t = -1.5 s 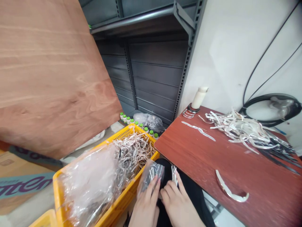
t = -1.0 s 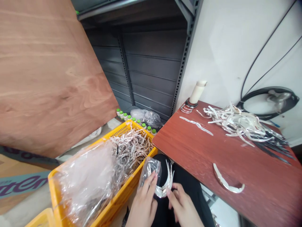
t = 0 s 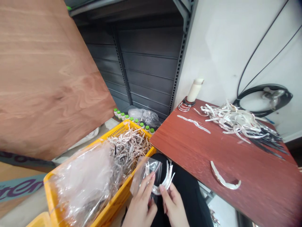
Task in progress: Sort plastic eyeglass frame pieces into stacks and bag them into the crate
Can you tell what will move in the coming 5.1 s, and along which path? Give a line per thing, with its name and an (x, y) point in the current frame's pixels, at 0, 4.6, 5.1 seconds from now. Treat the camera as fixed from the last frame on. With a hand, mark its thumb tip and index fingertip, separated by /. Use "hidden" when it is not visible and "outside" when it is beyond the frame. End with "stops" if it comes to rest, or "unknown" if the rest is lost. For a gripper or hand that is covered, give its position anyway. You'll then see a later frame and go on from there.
right hand: (161, 186)/(158, 185) (240, 117)/(237, 119) (254, 111)/(255, 115)

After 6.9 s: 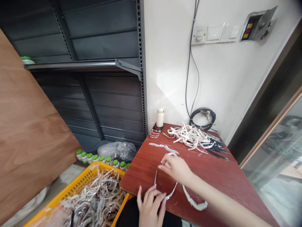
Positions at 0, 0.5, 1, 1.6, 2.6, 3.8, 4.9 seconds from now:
thin curved white frame piece: (172, 154) (172, 154) (171, 152) (163, 184) (168, 189) hidden hidden
thin curved white frame piece: hidden hidden hidden hidden (194, 146) (163, 187) (168, 188)
left hand: (162, 198)/(165, 194) (160, 198)/(163, 185) (163, 201)/(163, 194) (163, 201)/(164, 198) (163, 199)/(167, 189) (164, 202)/(168, 189) (161, 200)/(166, 187)
right hand: (161, 166)/(163, 165) (164, 165)/(162, 165) (177, 154)/(179, 156) (163, 188)/(161, 185) (196, 142)/(199, 144) (169, 187)/(166, 189) (206, 127)/(202, 129)

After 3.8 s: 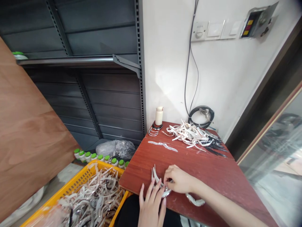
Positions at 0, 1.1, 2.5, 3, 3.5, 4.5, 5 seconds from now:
thin curved white frame piece: hidden (202, 125) (165, 181) stops
wide curved white frame piece: hidden hidden hidden (210, 124) (170, 163) (192, 184) (194, 188)
right hand: (168, 185)/(164, 187) (204, 125)/(201, 127) (187, 141)/(184, 139) (208, 125)/(207, 128) (173, 156)/(172, 148) (196, 182)/(196, 186) (199, 136)/(199, 137)

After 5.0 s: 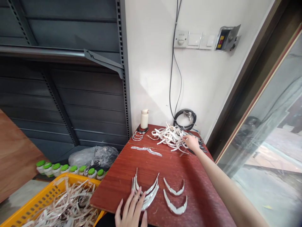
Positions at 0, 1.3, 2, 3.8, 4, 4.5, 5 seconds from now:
wide curved white frame piece: (184, 137) hidden (203, 191) hidden hidden hidden hidden
wide curved white frame piece: hidden hidden hidden hidden hidden (183, 130) (179, 166)

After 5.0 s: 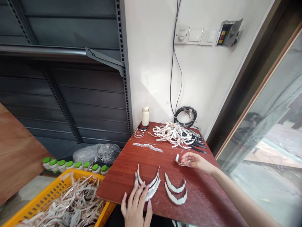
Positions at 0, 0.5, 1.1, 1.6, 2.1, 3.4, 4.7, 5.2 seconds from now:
wide curved white frame piece: (179, 161) (179, 167) (187, 167) (179, 172) (176, 157) (174, 181) stops
wide curved white frame piece: hidden hidden hidden hidden hidden (182, 144) (177, 164) (174, 174)
right hand: (186, 164)/(183, 159) (183, 171)/(182, 169) (194, 163)/(191, 167) (183, 168)/(185, 167) (177, 162)/(178, 165) (183, 144)/(184, 146) (180, 166)/(178, 155) (176, 174)/(176, 178)

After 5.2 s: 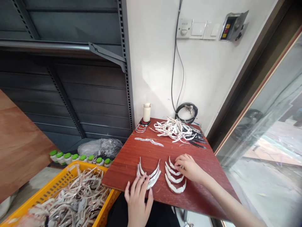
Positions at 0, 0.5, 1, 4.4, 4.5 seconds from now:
left hand: (148, 190)/(150, 177) (148, 190)/(150, 178) (148, 191)/(150, 178) outside outside
right hand: (176, 166)/(176, 170) (176, 171)/(176, 175) (177, 179)/(177, 179) unknown

